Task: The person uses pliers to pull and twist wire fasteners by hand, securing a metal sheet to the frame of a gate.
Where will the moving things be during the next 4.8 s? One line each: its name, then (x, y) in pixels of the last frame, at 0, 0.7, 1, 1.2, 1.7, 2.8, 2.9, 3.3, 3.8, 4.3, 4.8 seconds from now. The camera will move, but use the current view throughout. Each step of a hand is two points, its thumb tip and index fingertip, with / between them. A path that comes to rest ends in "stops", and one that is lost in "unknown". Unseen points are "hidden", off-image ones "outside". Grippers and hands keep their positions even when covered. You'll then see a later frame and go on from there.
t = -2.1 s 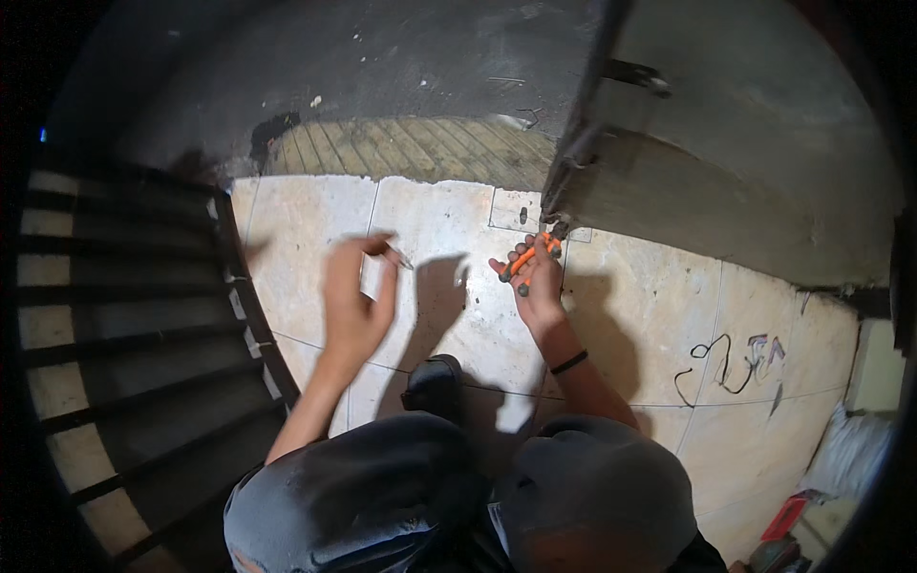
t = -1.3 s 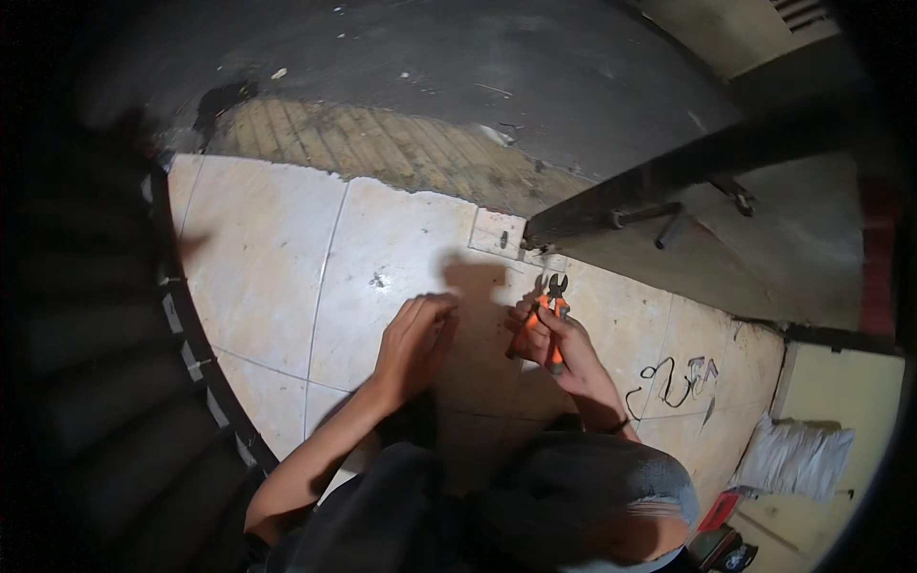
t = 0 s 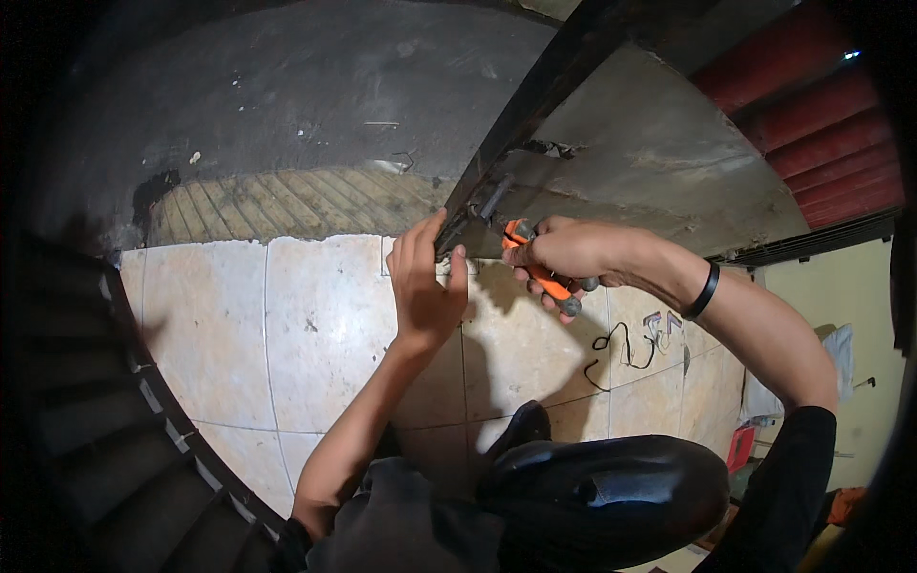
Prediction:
orange-handled pliers: (527, 251) (502, 257) (516, 268) (514, 283) (511, 276) (579, 334) (598, 317) (666, 266) (662, 288) (621, 304) (681, 243)
left hand: (454, 251)/(442, 214) (467, 194)/(461, 189) (468, 199)/(462, 192) (468, 196)/(462, 178) (515, 153)/(526, 90) (629, 102)/(675, 53) (655, 108)/(728, 65) (654, 183)/(722, 131) (606, 195)/(672, 146) (647, 218)/(696, 198) (591, 215)/(665, 203)
right hand: (508, 256)/(531, 280) (485, 253)/(493, 281) (497, 260)/(506, 290) (495, 280)/(502, 310) (496, 267)/(504, 299) (579, 333)/(568, 327) (600, 322)/(588, 305) (659, 248)/(656, 246) (661, 273)/(656, 274) (617, 301)/(612, 293) (677, 227)/(671, 231)

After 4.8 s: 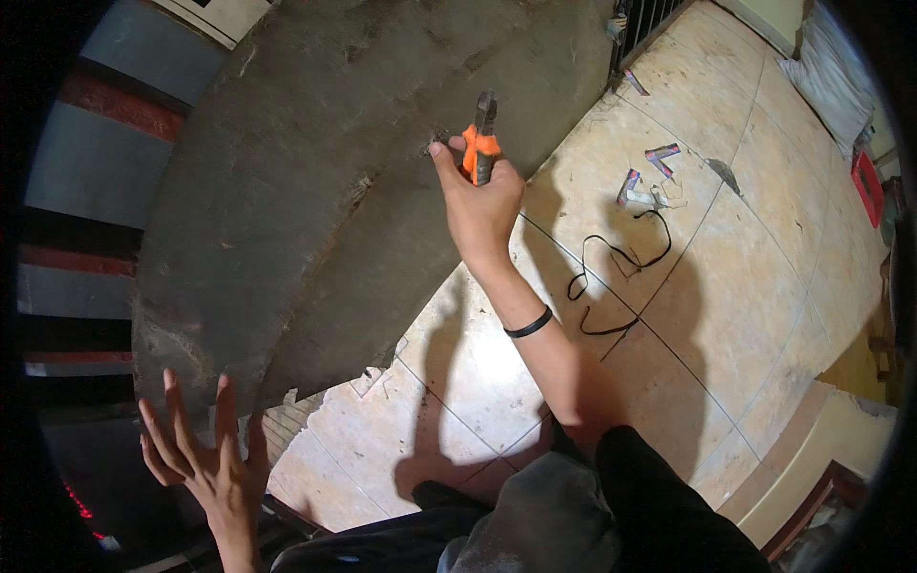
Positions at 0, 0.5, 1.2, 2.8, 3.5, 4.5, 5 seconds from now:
orange-handled pliers: (480, 143) (512, 140) (449, 193) (509, 229) (481, 185) (481, 177) (499, 207)
left hand: (239, 412)/(221, 379) (233, 421)/(204, 390) (161, 395)/(90, 408) (173, 400)/(158, 390) (152, 416)/(152, 411) (154, 426)/(147, 416) (156, 425)/(151, 416)
right hand: (439, 149)/(454, 151) (481, 136)/(484, 139) (428, 227)/(438, 209) (531, 209)/(502, 213) (467, 212)/(475, 189) (466, 200)/(486, 186) (512, 205)/(488, 201)

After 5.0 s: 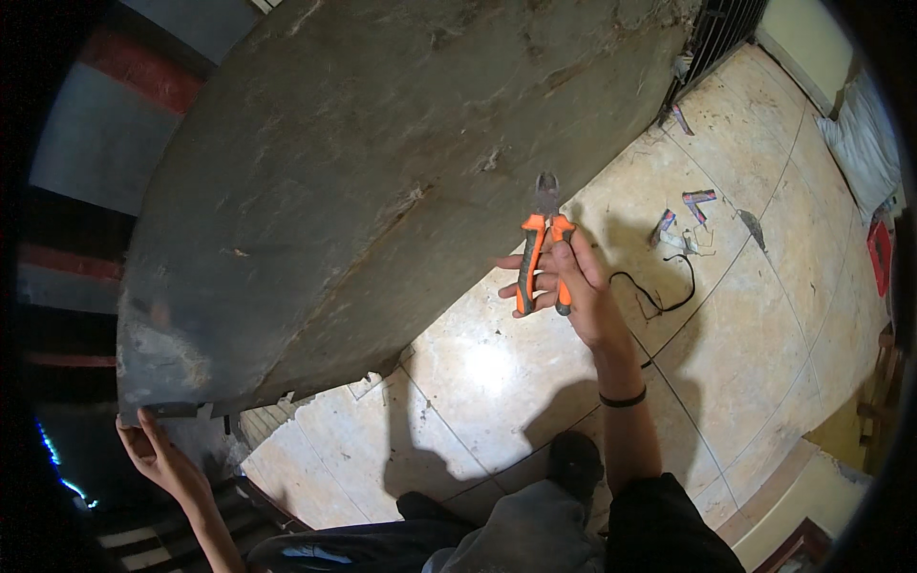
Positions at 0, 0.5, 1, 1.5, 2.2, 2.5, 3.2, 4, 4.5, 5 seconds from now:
orange-handled pliers: (546, 238) (604, 254) (553, 288) (502, 216) (492, 210) (480, 214) (531, 221) (544, 215) stops
left hand: (140, 414)/(135, 402) (145, 407)/(140, 396) (148, 401)/(141, 387) (146, 404)/(139, 390) (145, 405)/(140, 393) (145, 404)/(140, 391) (166, 396)/(144, 378) (168, 398)/(145, 382) stops
right hand: (561, 240)/(533, 229) (593, 264)/(585, 250) (557, 290)/(542, 285) (471, 239)/(491, 228) (462, 235)/(481, 222) (443, 243)/(471, 215) (566, 188)/(525, 214) (592, 187)/(572, 215) (591, 201)/(513, 208) (590, 197)/(513, 201)

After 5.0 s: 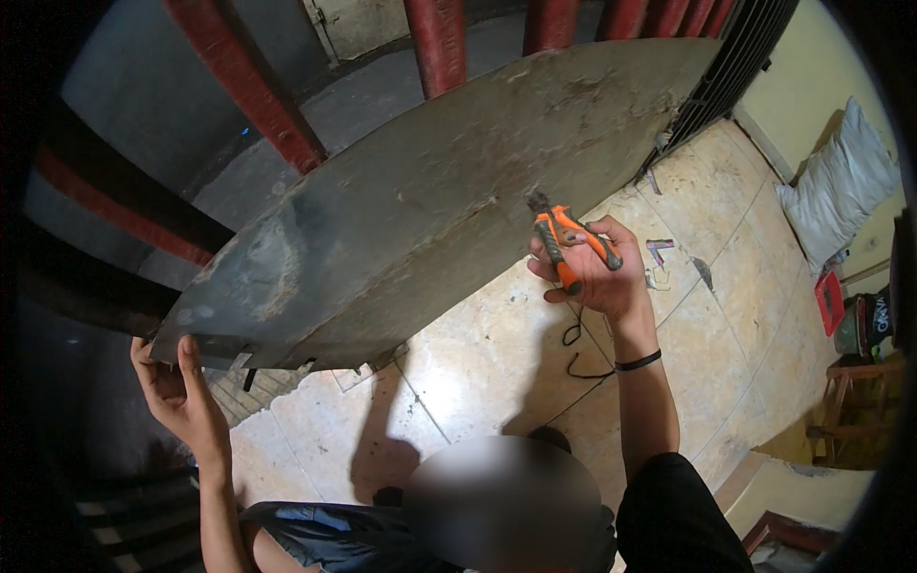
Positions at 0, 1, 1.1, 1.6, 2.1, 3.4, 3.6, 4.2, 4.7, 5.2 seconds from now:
orange-handled pliers: (560, 233) (552, 231) (548, 234) (527, 240) (524, 235) (534, 282) (542, 259) (522, 248) (551, 243) (554, 234)
left hand: (185, 343)/(162, 327) (171, 346)/(148, 322) (170, 346)/(149, 323) (173, 339)/(153, 320) (172, 344)/(151, 323) (168, 352)/(141, 330) (180, 362)/(155, 329) (189, 378)/(173, 348) (191, 368)/(180, 343) (198, 366)/(191, 345)
right hand: (594, 224)/(542, 221) (564, 225)/(541, 236) (556, 225)/(536, 237) (522, 239)/(511, 247) (516, 251)/(530, 237) (535, 277)/(522, 274) (554, 262)/(535, 255) (537, 246)/(517, 247) (567, 227)/(540, 237) (547, 229)/(535, 247)

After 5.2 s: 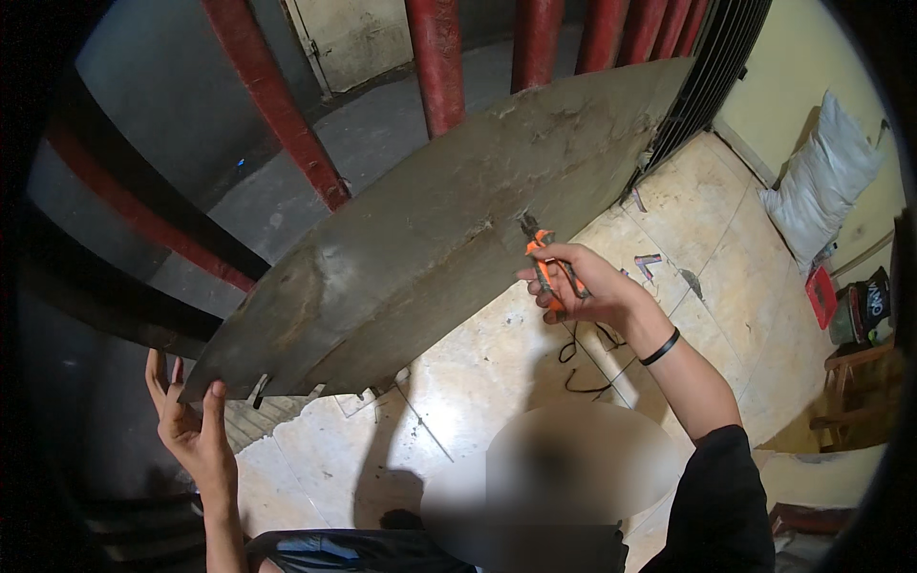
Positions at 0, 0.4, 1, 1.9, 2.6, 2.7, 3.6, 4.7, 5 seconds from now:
orange-handled pliers: (546, 254) (530, 256) (525, 247) (534, 267) (529, 254) (521, 250) (520, 253) (550, 222) (557, 215)
left hand: (210, 384)/(203, 363) (202, 377)/(195, 360) (182, 379)/(162, 355) (174, 377)/(174, 372) (215, 379)/(198, 356) (222, 380)/(208, 361) (210, 373)/(205, 368) (170, 372)/(164, 367) (170, 373)/(159, 359)
right hand: (539, 249)/(529, 267) (515, 270)/(519, 284) (522, 256)/(537, 247) (529, 274)/(505, 276) (529, 244)/(506, 256) (522, 234)/(498, 254) (497, 267)/(502, 271) (569, 223)/(566, 208) (578, 208)/(574, 199)

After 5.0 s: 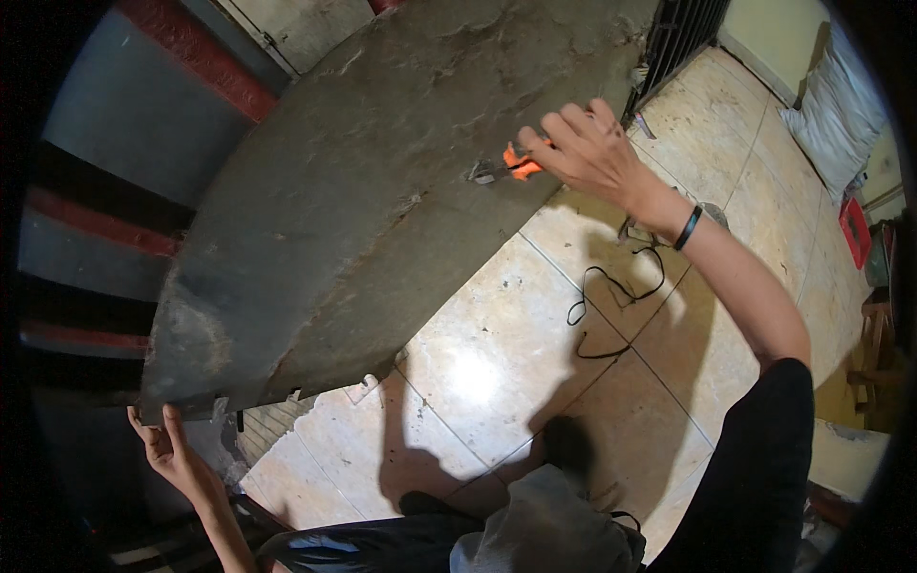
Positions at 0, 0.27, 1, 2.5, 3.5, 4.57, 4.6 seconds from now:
orange-handled pliers: (520, 163) (542, 235) (480, 220) (499, 217) (515, 200) (506, 224) (511, 217)
left hand: (163, 411)/(155, 399) (161, 413)/(154, 401) (159, 413)/(150, 404) (187, 399)/(190, 403) (177, 397)/(183, 403) (164, 407)/(160, 400) (165, 405)/(162, 400)
right hand: (547, 150)/(537, 140) (535, 259)/(547, 226) (464, 248)/(476, 245) (475, 236)/(496, 239) (512, 237)/(529, 235) (486, 237)/(484, 248) (489, 227)/(487, 239)

